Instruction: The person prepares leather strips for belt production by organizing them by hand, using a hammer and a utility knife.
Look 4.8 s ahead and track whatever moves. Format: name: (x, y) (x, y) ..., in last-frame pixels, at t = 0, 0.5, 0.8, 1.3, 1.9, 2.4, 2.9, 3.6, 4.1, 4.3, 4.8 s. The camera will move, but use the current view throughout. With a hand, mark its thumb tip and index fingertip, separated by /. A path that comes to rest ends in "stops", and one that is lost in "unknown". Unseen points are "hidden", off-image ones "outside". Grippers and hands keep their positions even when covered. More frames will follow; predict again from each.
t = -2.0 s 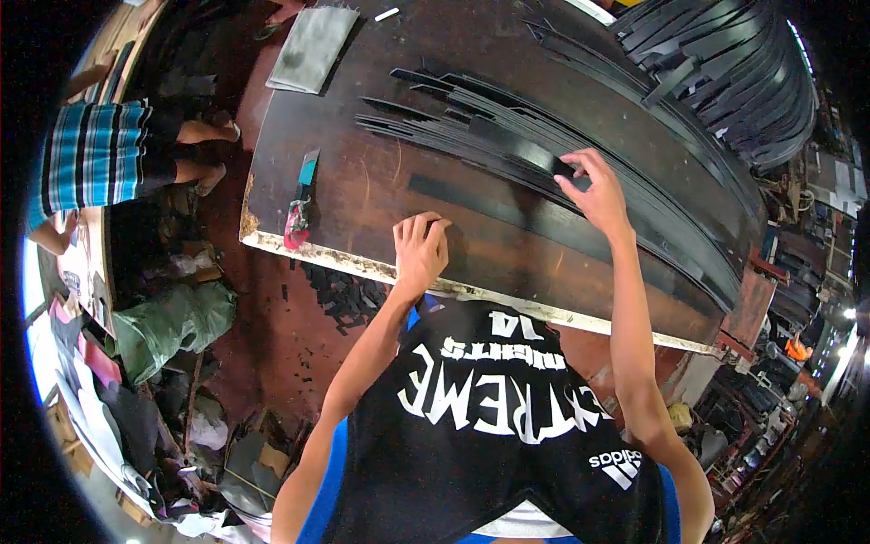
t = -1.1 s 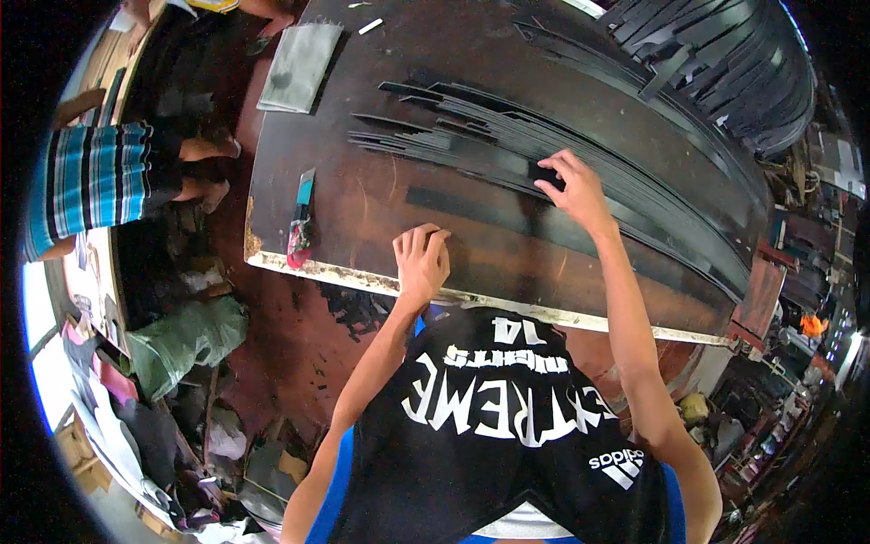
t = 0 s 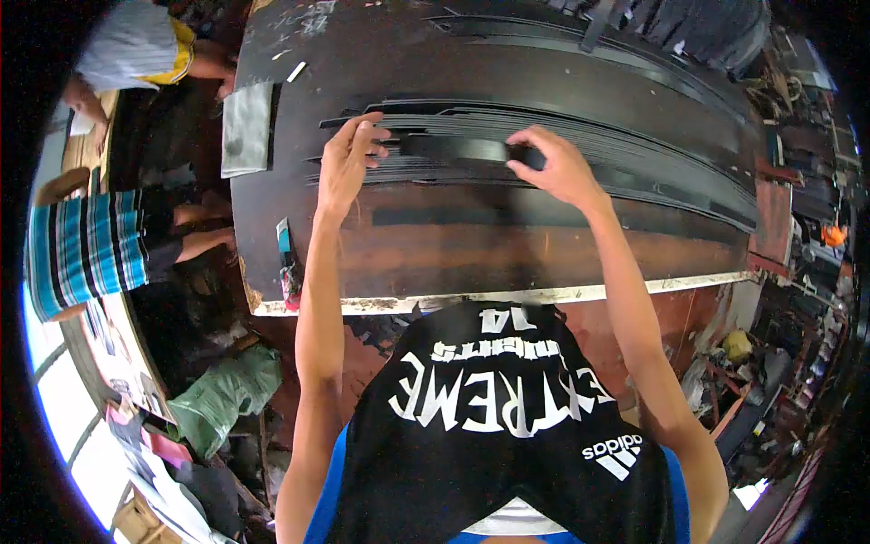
single long black leather strip: (533, 156) (519, 160) (524, 150) (561, 154) (582, 195) (570, 232) (540, 226) stops
bundle of long black leather strips: (514, 175) (514, 175) (514, 175) (514, 175) (514, 175) (514, 175) (514, 175) (514, 175) (514, 175) (514, 175) (545, 166)
left hand: (367, 124)/(382, 115) (393, 157)/(396, 133) (419, 157)/(424, 130) (405, 168)/(408, 133) (362, 224)/(361, 195) (417, 257)/(402, 233) (400, 193)/(398, 158) (410, 179)/(413, 143) (409, 179)/(417, 142) (409, 178)/(417, 140) (409, 171)/(422, 131)
right hand: (515, 165)/(516, 143) (499, 169)/(501, 149) (527, 175)/(528, 144) (688, 208)/(691, 190) (744, 243)/(746, 228) (729, 260)/(732, 243) (703, 217)/(704, 209) (534, 192)/(539, 157) (539, 187)/(547, 151) (541, 188)/(555, 149) (546, 183)/(562, 150)

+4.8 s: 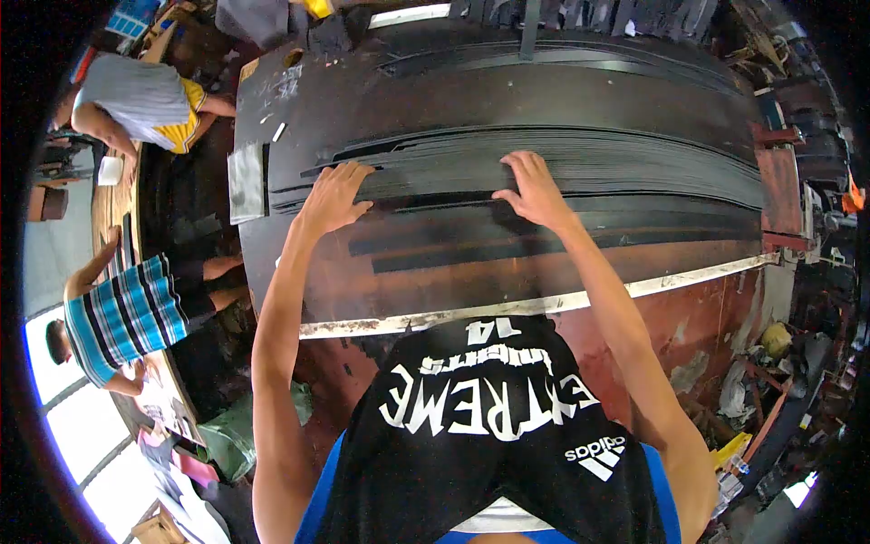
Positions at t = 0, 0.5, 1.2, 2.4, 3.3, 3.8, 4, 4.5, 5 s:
bundle of long black leather strips: (500, 180) (568, 175) (646, 156) (552, 305) (502, 286) (551, 279) (586, 271) (601, 268) (585, 275)
left hand: (366, 205)/(370, 169) (452, 196)/(442, 156) (398, 175)/(368, 118) (381, 353)/(349, 325) (357, 316)/(337, 287) (374, 321)/(353, 293) (373, 317)/(347, 290) (381, 316)/(356, 286) (353, 332)/(341, 312)
right hand: (495, 195)/(505, 159) (501, 193)/(516, 156) (676, 189)/(688, 165) (732, 274)/(730, 245) (709, 285)/(714, 255) (693, 279)/(699, 248) (688, 277)/(699, 239) (694, 278)/(704, 251) (712, 275)/(711, 258)

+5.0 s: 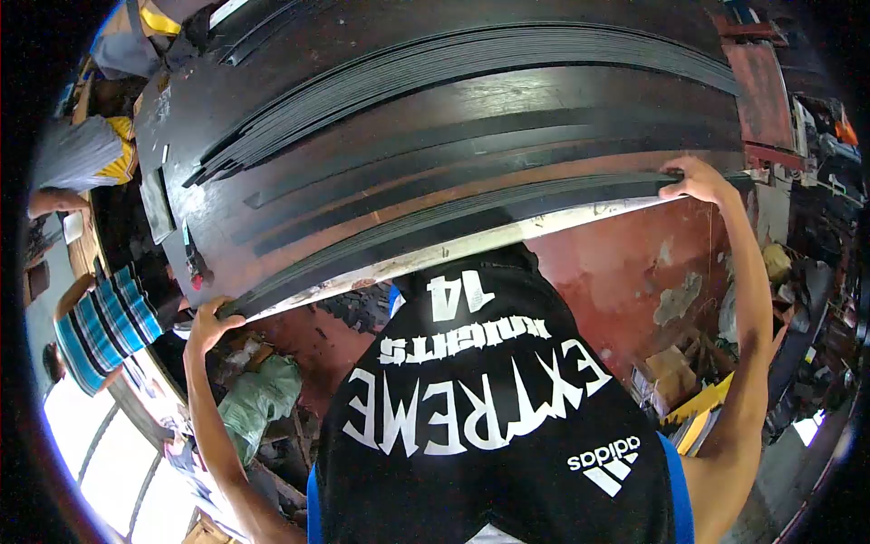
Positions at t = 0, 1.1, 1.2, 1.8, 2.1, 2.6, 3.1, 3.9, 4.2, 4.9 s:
bundle of long black leather strips: (446, 222) (457, 224) (453, 230) (422, 239) (450, 228) (535, 204) (598, 185) (621, 174) (655, 173) (721, 191)
left hand: (240, 321)/(232, 304) (263, 309)/(253, 297) (268, 304)/(254, 286) (284, 299)/(271, 272) (285, 289)/(280, 266) (388, 258)/(391, 227) (391, 258)/(390, 227) (407, 254)/(407, 228) (533, 236)/(543, 179) (711, 179)/(733, 163)
right hand: (663, 198)/(664, 175) (667, 195)/(665, 179) (664, 192)/(661, 172) (645, 206)/(639, 173) (630, 197)/(623, 172) (656, 189)/(652, 165) (688, 183)/(690, 169) (696, 181)/(698, 165) (699, 179)/(708, 163) (677, 229)/(677, 225)

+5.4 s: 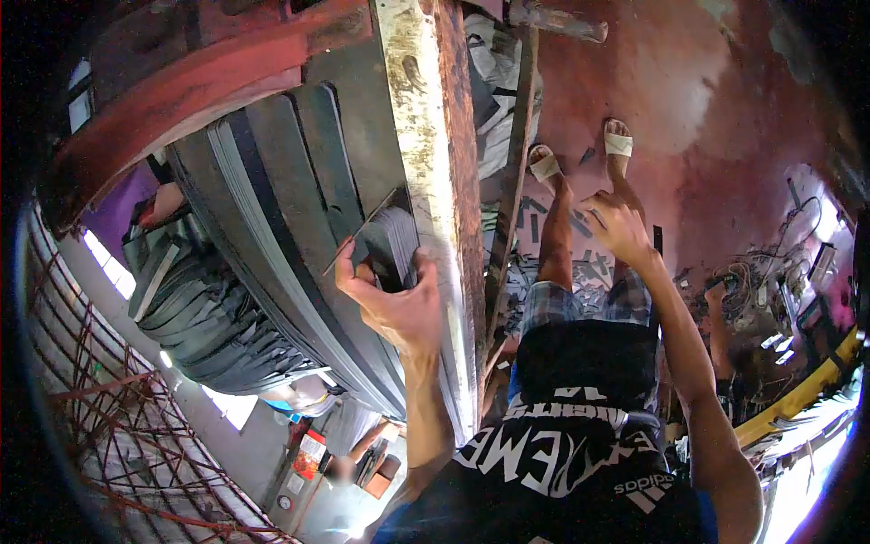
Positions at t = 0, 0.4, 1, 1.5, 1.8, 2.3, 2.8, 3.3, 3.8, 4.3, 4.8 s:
bundle of long black leather strips: (415, 299) (421, 288) (415, 289) (425, 278) (416, 273) (417, 284) (419, 282) (409, 280) (411, 282) (403, 282) (402, 279)
left hand: (418, 255)/(348, 241) (411, 242)/(350, 230) (411, 239)/(348, 225) (412, 227)/(345, 203) (408, 226)/(341, 200) (407, 232)/(343, 217) (405, 230)/(339, 209) (410, 230)/(344, 213) (413, 239)/(353, 221) (416, 237)/(354, 217) (418, 229)/(354, 213)
right hand: (590, 214)/(588, 208) (588, 212)/(585, 204) (588, 216)/(582, 206) (601, 215)/(592, 202) (597, 219)/(586, 206) (554, 214)/(549, 201) (426, 216)/(438, 188) (427, 213)/(439, 184) (432, 210)/(440, 185) stops

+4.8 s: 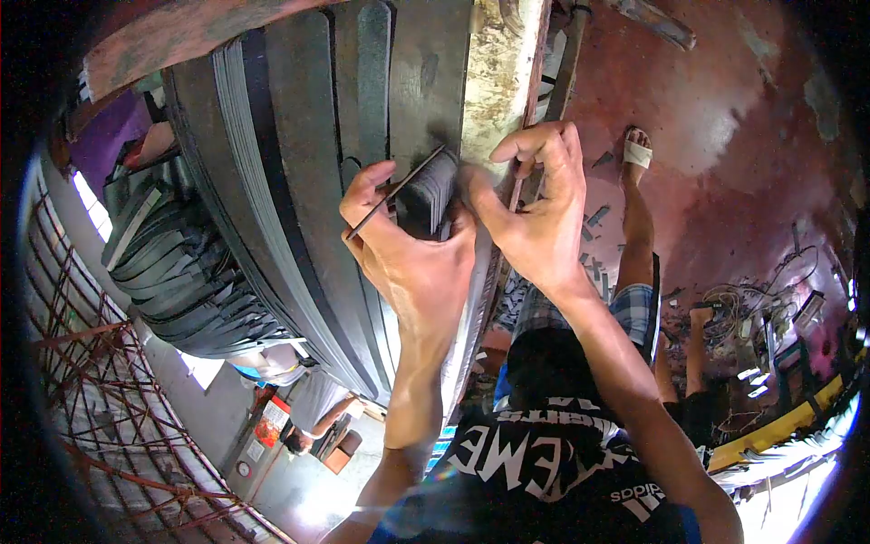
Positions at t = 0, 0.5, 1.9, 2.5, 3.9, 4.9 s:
bundle of long black leather strips: (432, 258) (429, 256) (426, 252) (440, 258) (468, 290) (445, 334)
left hand: (457, 201)/(386, 166) (458, 201)/(390, 173) (456, 205)/(393, 175) (453, 203)/(357, 148) (438, 210)/(332, 178) (438, 197)/(334, 156)

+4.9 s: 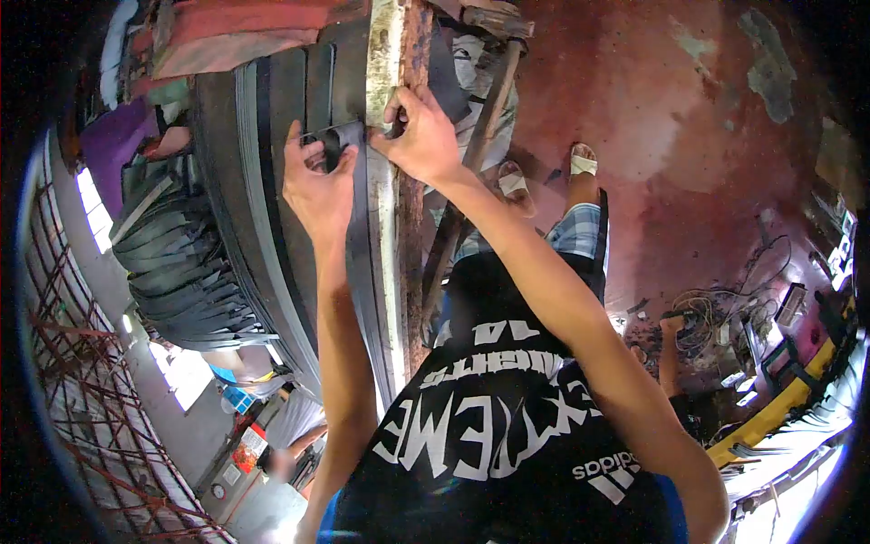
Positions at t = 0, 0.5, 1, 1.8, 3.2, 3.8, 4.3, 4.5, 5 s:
bundle of long black leather strips: (357, 248) (364, 245) (364, 247) (360, 253) (373, 381) (381, 383) stops
left hand: (352, 146)/(298, 122) (345, 148)/(297, 125) (353, 146)/(299, 120) (360, 141)/(290, 114) (392, 403)/(372, 397) (387, 399)/(377, 391) (391, 399)/(380, 392) (390, 394)/(378, 386) (387, 378)/(381, 375)
right hand: (378, 135)/(397, 116) (380, 137)/(398, 118) (382, 137)/(398, 119) (380, 136)/(399, 118) (376, 335)/(357, 329) (376, 346)/(359, 339) (376, 338)/(362, 333) (376, 340)/(361, 336) (378, 348)/(364, 341)

